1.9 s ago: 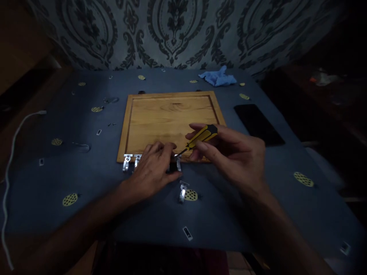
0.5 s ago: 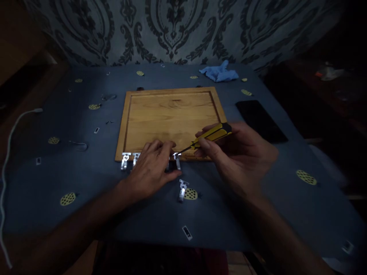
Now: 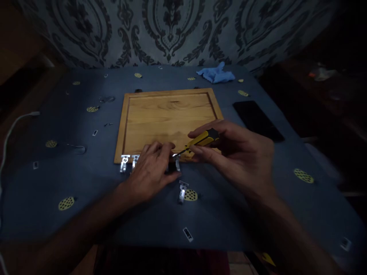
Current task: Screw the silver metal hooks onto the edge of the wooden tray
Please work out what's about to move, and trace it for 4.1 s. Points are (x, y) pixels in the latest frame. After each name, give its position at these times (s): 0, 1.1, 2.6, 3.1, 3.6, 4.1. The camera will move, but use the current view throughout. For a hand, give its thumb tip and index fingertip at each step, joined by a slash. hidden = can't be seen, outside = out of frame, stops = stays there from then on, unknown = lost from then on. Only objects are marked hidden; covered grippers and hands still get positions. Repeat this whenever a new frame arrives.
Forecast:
yellow and black screwdriver: (200, 141) (210, 139) (198, 142) (199, 142) (213, 140) (205, 142)
right hand: (184, 148)/(193, 140) (196, 141)/(202, 136) (182, 146)/(195, 142) (184, 148)/(191, 143) (201, 139)/(209, 136) (191, 143)/(200, 138)

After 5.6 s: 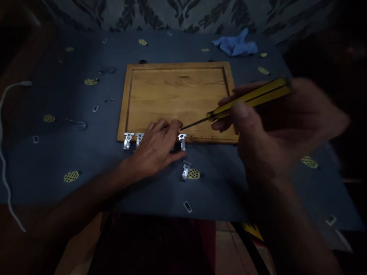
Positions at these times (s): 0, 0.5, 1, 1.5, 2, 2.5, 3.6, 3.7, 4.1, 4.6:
yellow and black screwdriver: (241, 103) (231, 114) (229, 114) (217, 113) (211, 113) (237, 111) (217, 126) (215, 127) (212, 118) (251, 107)
right hand: (225, 103)/(227, 97) (218, 114)/(229, 104) (215, 114)/(221, 110) (197, 120)/(213, 115) (192, 123)/(204, 117) (219, 110)/(231, 118) (196, 131)/(212, 129) (195, 133)/(211, 130) (200, 128)/(199, 120) (219, 111)/(233, 116)

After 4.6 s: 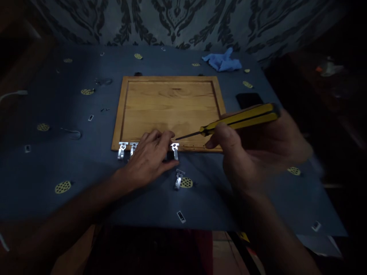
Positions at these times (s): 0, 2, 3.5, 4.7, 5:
yellow and black screwdriver: (231, 123) (229, 128) (201, 129) (214, 132) (209, 132)
right hand: (205, 125)/(216, 131) (207, 129)/(207, 132) (188, 133)/(191, 144) (201, 130)/(203, 134) (194, 130)/(198, 135)

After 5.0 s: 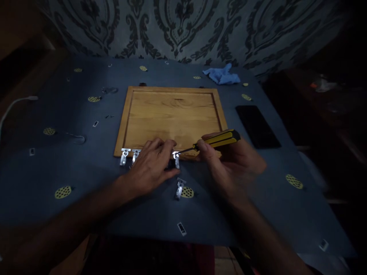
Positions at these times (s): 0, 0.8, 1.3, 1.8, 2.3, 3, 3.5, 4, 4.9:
yellow and black screwdriver: (211, 142) (204, 143) (219, 141) (210, 142) (206, 141) (206, 144) (206, 149) (225, 146) (209, 146)
right hand: (196, 140)/(200, 145) (189, 146)/(191, 145) (207, 139)/(209, 136) (196, 143)/(199, 138) (194, 145)/(191, 136) (186, 144)/(199, 150) (192, 151)/(190, 145) (203, 140)/(207, 146) (189, 147)/(195, 145)

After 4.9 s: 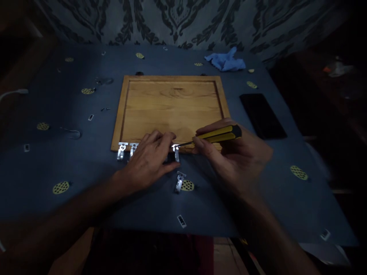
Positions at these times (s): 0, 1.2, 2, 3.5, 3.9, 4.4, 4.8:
right hand: (188, 138)/(195, 137) (191, 138)/(191, 140) (186, 135)/(204, 150) (193, 135)/(202, 142) (190, 135)/(200, 139) (187, 136)/(200, 141) (186, 134)/(205, 145)

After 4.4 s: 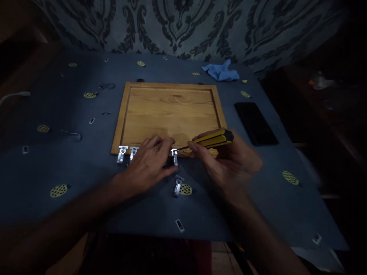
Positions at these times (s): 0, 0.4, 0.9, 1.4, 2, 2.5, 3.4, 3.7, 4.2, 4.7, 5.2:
yellow and black screwdriver: (206, 141) (208, 141) (213, 141) (209, 142) (196, 138) (200, 135) (209, 140) (207, 140) (201, 140) stops
right hand: (185, 141)/(198, 146) (185, 139)/(202, 151) (189, 136)/(205, 147) (187, 136)/(203, 146) (178, 138)/(193, 151) (182, 137)/(194, 146) (191, 138)/(197, 142) (187, 140)/(198, 143) (184, 144)/(187, 139) (184, 144)/(187, 148) (182, 143)/(195, 154)

